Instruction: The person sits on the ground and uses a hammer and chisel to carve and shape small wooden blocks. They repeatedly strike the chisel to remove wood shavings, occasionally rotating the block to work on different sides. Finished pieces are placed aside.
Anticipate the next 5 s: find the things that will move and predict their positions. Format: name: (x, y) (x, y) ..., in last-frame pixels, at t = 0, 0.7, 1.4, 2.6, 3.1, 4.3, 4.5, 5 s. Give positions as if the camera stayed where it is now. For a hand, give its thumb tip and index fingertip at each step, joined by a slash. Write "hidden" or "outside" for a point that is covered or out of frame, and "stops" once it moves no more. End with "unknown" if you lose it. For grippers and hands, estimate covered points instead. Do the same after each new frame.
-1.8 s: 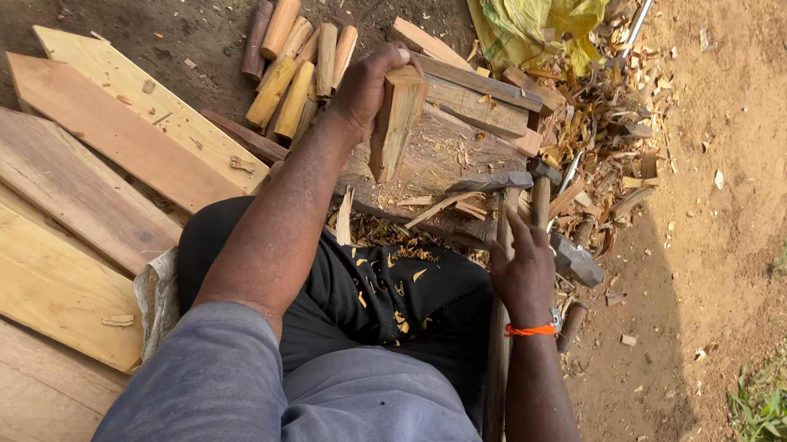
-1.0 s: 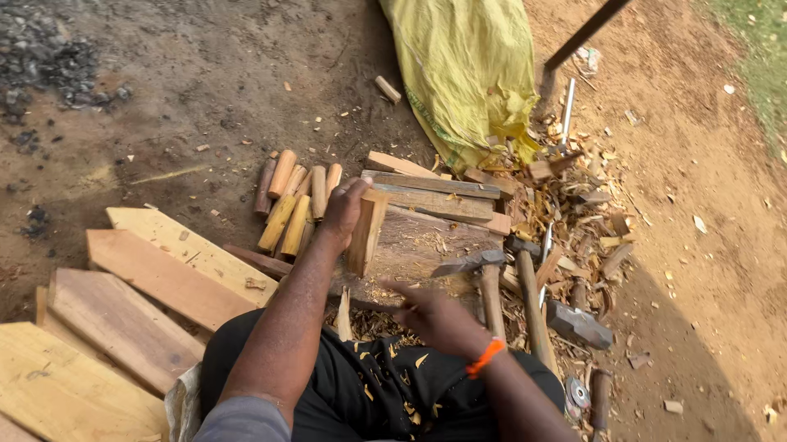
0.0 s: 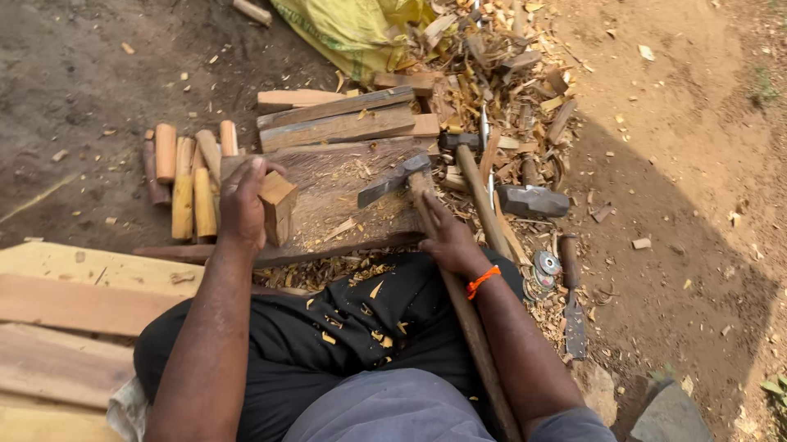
short wooden block: (278, 206) (278, 211) (298, 216) stops
wooden-handled adze: (429, 211) (375, 238) (336, 218) (416, 162) (444, 151) (486, 135) (346, 232) (602, 205)
left hand: (253, 158)/(273, 171) (243, 155)/(284, 166) (292, 174)/(298, 177) (289, 178)/(300, 180) (287, 175)/(298, 178) (286, 175)/(299, 175) (274, 166)/(287, 171) (281, 169)/(295, 172)
right hand: (419, 248)/(426, 190) (389, 281)/(368, 228) (352, 273)/(338, 197) (392, 260)/(415, 166) (410, 256)/(446, 160) (407, 231)/(408, 199) (357, 268)/(340, 208) (503, 206)/(512, 185)

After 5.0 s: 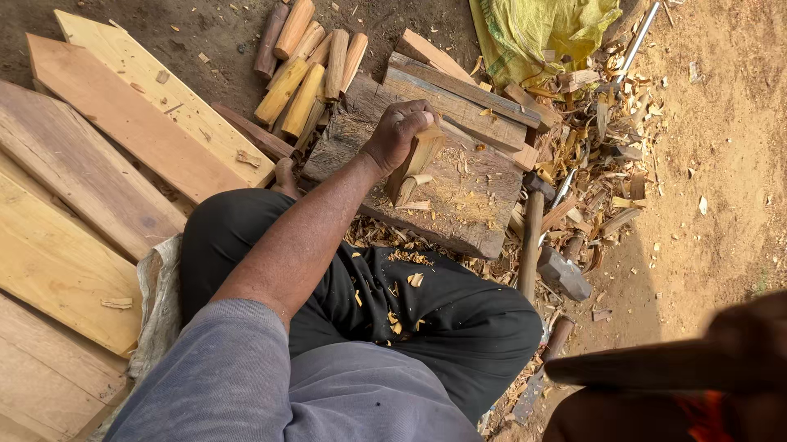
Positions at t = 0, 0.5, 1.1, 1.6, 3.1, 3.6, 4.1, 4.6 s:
short wooden block: (414, 166) (406, 149) (418, 164) (421, 158) (418, 164) (415, 168) (437, 213) (439, 208)
wooden-handled adze: (756, 356) (457, 208) (515, 210) (576, 212) (461, 230) (444, 241) (515, 257) (513, 258)
left hand: (428, 116)/(432, 125) (410, 100)/(420, 112) (435, 117)/(441, 127) (432, 119)/(437, 129) (431, 116)/(435, 126) (431, 119)/(434, 128) (441, 203)/(438, 184) (440, 207)/(435, 192)
right hand: (652, 296)/(663, 281) (445, 252)/(472, 192) (502, 262)/(544, 205) (510, 269)/(582, 193) (444, 265)/(475, 202) (432, 277)/(463, 214) (488, 283)/(532, 236) (487, 285)/(534, 238)

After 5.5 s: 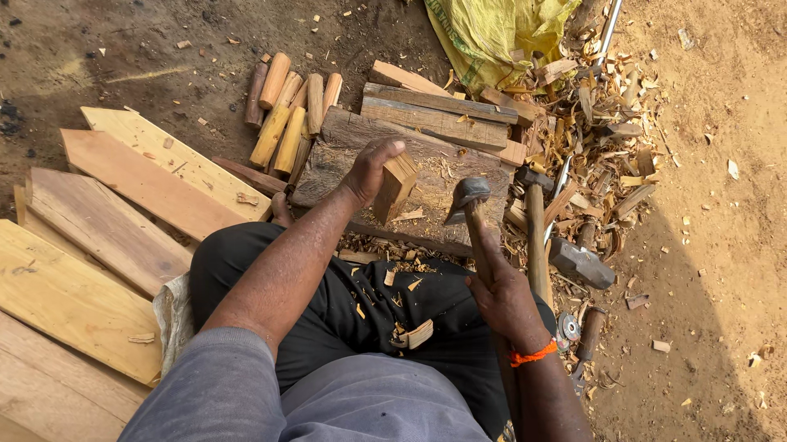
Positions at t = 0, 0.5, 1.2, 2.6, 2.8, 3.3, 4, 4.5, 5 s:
wooden-handled adze: (482, 242) (456, 227) (446, 214) (487, 217) (468, 214) (469, 213) (444, 206) (424, 232) (429, 214)
right hand: (471, 278)/(493, 215) (448, 275)/(473, 207) (442, 259)/(460, 186) (454, 260)/(493, 180) (460, 267)/(482, 194) (465, 264)/(493, 196) (445, 255)/(463, 185) (427, 270)/(434, 210) (438, 252)/(458, 181)

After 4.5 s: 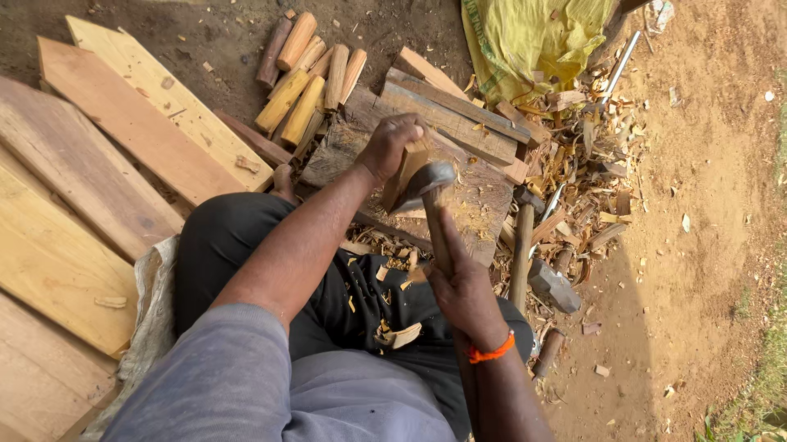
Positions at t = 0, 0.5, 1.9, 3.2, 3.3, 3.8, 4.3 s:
wooden-handled adze: (440, 236) (461, 222) (730, 291) (441, 238) (473, 230) (462, 236) (445, 256)
left hand: (428, 138)/(427, 149) (427, 139)/(429, 147) (427, 144)/(427, 152) (421, 138)/(425, 147) (418, 137)/(422, 146) (422, 135)/(424, 144) (410, 125)/(417, 136)
right hand: (435, 274)/(457, 216) (459, 261)/(501, 195) (586, 300)/(724, 254) (434, 264)/(460, 199) (457, 272)/(488, 208) (445, 273)/(474, 210) (429, 285)/(451, 231)

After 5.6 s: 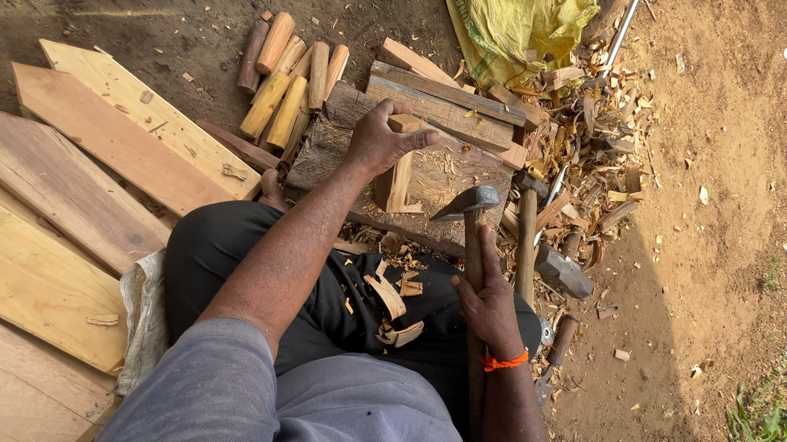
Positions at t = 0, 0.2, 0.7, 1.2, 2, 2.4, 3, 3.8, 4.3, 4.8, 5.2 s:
wooden-handled adze: (475, 252) (474, 251) (470, 243) (475, 242) (473, 223) (563, 240) (500, 227) (533, 217) (503, 215) (488, 224) (443, 232)
left hand: (432, 134)/(408, 110) (428, 119)/(409, 108) (416, 118)/(413, 118) (406, 119)/(416, 124) (420, 138)/(415, 143) (424, 139)/(420, 144) (418, 132)/(417, 138) (407, 128)/(408, 139) stops
right hand: (455, 278)/(486, 227) (455, 277)/(486, 226) (451, 276)/(481, 219) (456, 274)/(486, 218) (446, 262)/(484, 190) (491, 274)/(575, 206) (475, 265)/(537, 198) (488, 273)/(554, 204) (470, 268)/(521, 199) (462, 274)/(502, 208) (429, 271)/(451, 212)

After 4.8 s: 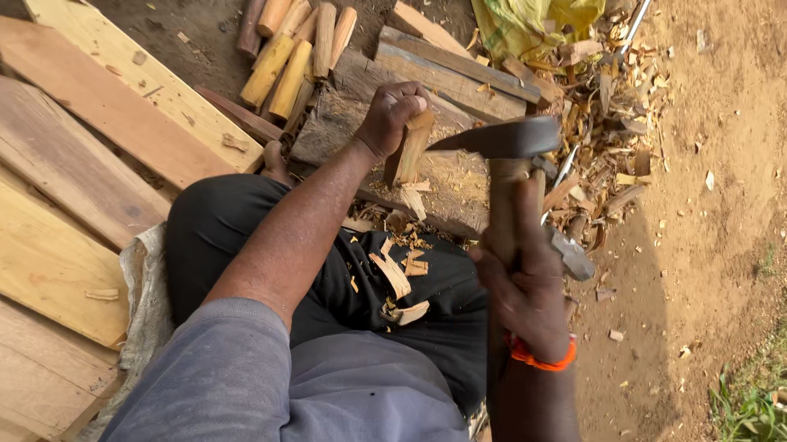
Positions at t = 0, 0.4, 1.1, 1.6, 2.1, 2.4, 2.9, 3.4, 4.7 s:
wooden-handled adze: (507, 211) (456, 217) (466, 234) (473, 240) (466, 231) (554, 255) (548, 249) (500, 253) (490, 243)
left hand: (423, 105)/(426, 116) (422, 107)/(424, 116) (416, 91)/(423, 101) (431, 106)/(437, 95) (422, 85)/(425, 97) (416, 93)/(422, 109) (410, 88)/(417, 102) (410, 88)/(415, 106) (445, 117)/(429, 96)
right hand: (476, 262)/(523, 196) (440, 257)/(465, 197) (452, 263)/(481, 209) (450, 266)/(482, 214) (453, 266)/(478, 206) (500, 276)/(568, 216) (496, 268)/(558, 207) (476, 283)/(516, 227) (468, 267)/(503, 217)

